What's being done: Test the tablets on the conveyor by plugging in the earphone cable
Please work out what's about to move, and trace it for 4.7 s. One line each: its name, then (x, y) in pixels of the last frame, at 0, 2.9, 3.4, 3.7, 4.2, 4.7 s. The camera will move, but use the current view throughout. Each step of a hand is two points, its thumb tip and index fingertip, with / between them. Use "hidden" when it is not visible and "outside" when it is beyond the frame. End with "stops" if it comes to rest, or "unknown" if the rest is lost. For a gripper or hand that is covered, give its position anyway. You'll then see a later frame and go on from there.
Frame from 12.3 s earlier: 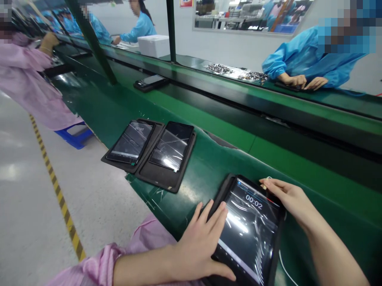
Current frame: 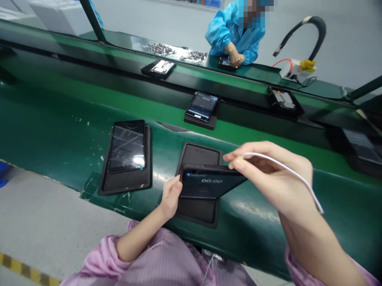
black tablet with screen film: (212, 182) (200, 155) (200, 155) (200, 155) (200, 167) (200, 166)
black tablet on taped foam tray: (202, 108) (243, 110) (280, 154) (315, 197) (286, 185) (286, 185)
white earphone cable: (286, 168) hidden hidden hidden (243, 199) (243, 198)

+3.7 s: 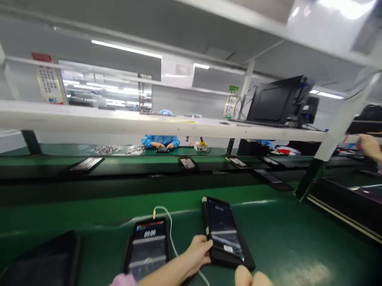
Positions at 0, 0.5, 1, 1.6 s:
black tablet with screen film: (149, 250) (152, 259) stops
black tablet on taped foam tray: (224, 232) (208, 233) stops
left hand: (224, 233)/(211, 242) (137, 266)/(127, 242) outside/(130, 242) (144, 280)/(126, 245)

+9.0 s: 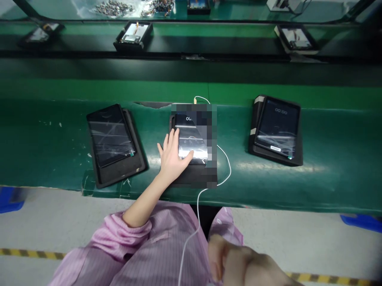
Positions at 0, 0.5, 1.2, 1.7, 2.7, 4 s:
left hand: (191, 152)/(179, 129) (193, 154)/(180, 129) (190, 152)/(178, 129) (191, 152)/(178, 129) (194, 168)/(177, 136) (195, 169)/(177, 136)

